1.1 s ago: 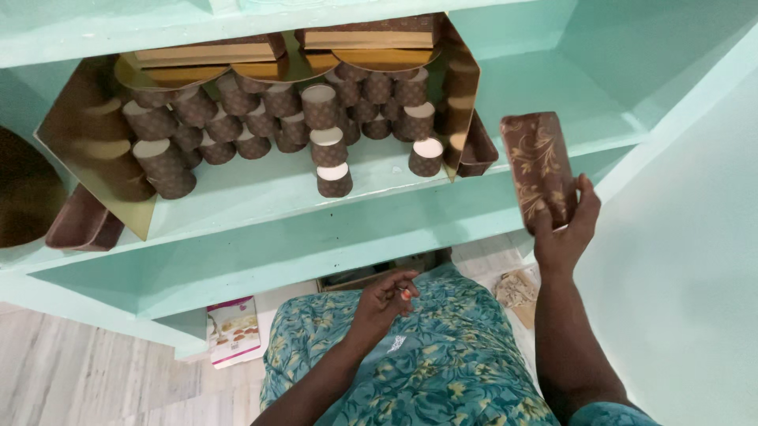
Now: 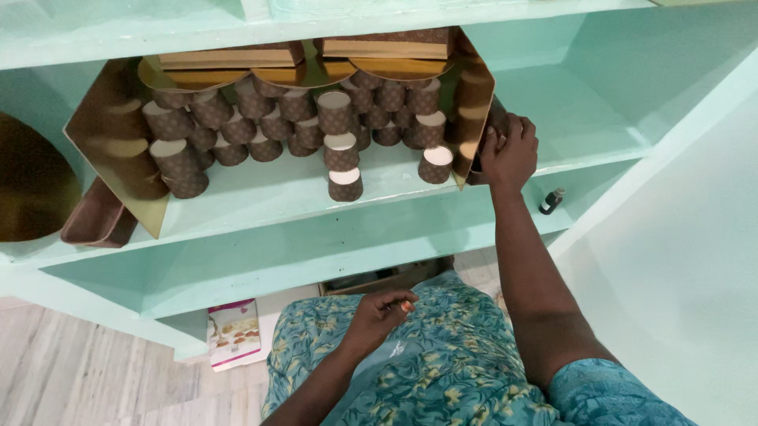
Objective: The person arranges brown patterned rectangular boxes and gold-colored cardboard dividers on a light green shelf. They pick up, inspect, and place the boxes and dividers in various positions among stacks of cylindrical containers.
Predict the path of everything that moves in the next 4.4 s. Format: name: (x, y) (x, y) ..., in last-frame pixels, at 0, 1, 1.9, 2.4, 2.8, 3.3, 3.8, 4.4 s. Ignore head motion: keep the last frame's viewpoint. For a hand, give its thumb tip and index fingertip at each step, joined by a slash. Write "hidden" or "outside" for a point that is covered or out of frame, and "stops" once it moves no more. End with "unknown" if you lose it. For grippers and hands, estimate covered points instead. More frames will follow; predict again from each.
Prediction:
brown loaf mould with gold floral pattern: (495, 128) (486, 135) (487, 143) (488, 142) (491, 141) (501, 139) (555, 154) (410, 263)
brown rectangular paper loaf mould: (476, 173) (476, 173) (476, 173) (478, 173) (480, 173) (491, 168) (527, 174) (408, 305)
left hand: (410, 313)/(415, 300) (409, 314)/(414, 304) (410, 312)/(416, 305) (411, 312)/(416, 305) (410, 313)/(416, 306) (410, 312)/(416, 305) (409, 313)/(415, 303) (366, 274)/(341, 231)
right hand: (492, 132)/(509, 114) (481, 149)/(494, 124) (473, 169)/(497, 138) (468, 176)/(480, 140) (476, 172)/(490, 139) (484, 173)/(513, 146) (561, 207)/(603, 172) (455, 294)/(452, 244)

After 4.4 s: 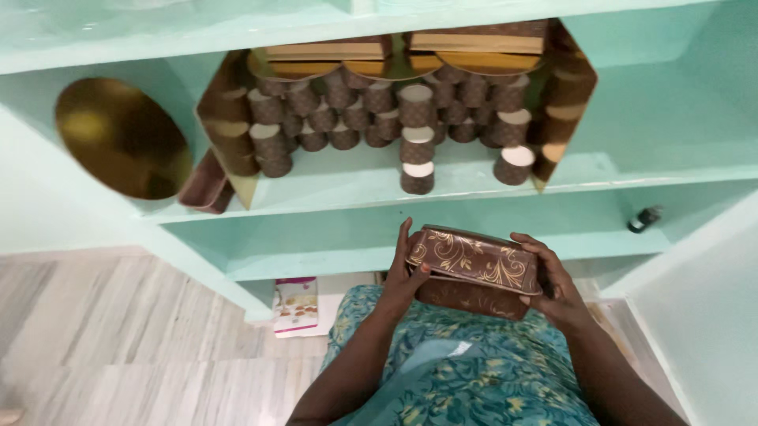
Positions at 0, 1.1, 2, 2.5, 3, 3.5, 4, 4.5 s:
brown loaf mould with gold floral pattern: (474, 259) (313, 156) (327, 144) (325, 146) (324, 148) (326, 144) (327, 134) (327, 136)
brown rectangular paper loaf mould: (470, 298) (329, 188) (340, 182) (340, 183) (340, 186) (341, 183) (342, 174) (342, 169)
left hand: (428, 264)/(407, 220) (309, 179)/(272, 155) (325, 183)/(290, 149) (329, 182)/(287, 147) (330, 186)/(284, 147) (330, 185)/(285, 148) (331, 182)/(290, 151) (329, 181)/(295, 154)
right hand: (520, 298)/(523, 245) (351, 161)/(361, 130) (369, 160)/(385, 130) (367, 167)/(380, 132) (367, 170)/(377, 135) (369, 167)/(382, 131) (364, 161)/(383, 127) (364, 160)/(378, 130)

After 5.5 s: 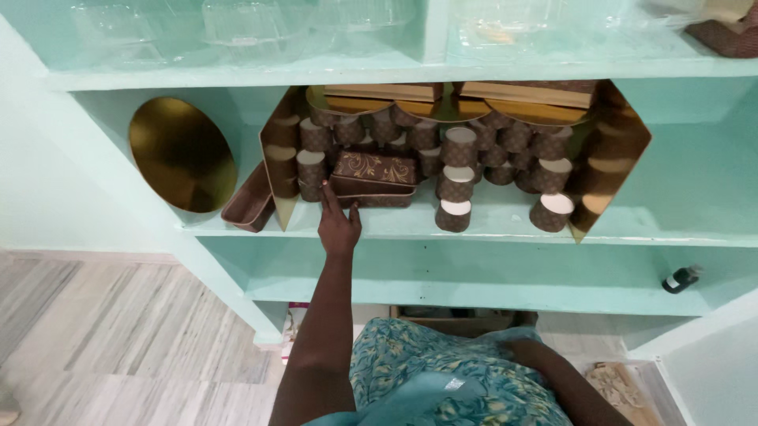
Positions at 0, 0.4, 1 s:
left hand: (354, 204)/(323, 180) (348, 215)/(325, 194) (346, 220)/(334, 192)
right hand: (492, 361)/(490, 342) (517, 350)/(517, 339) (553, 336)/(545, 324)

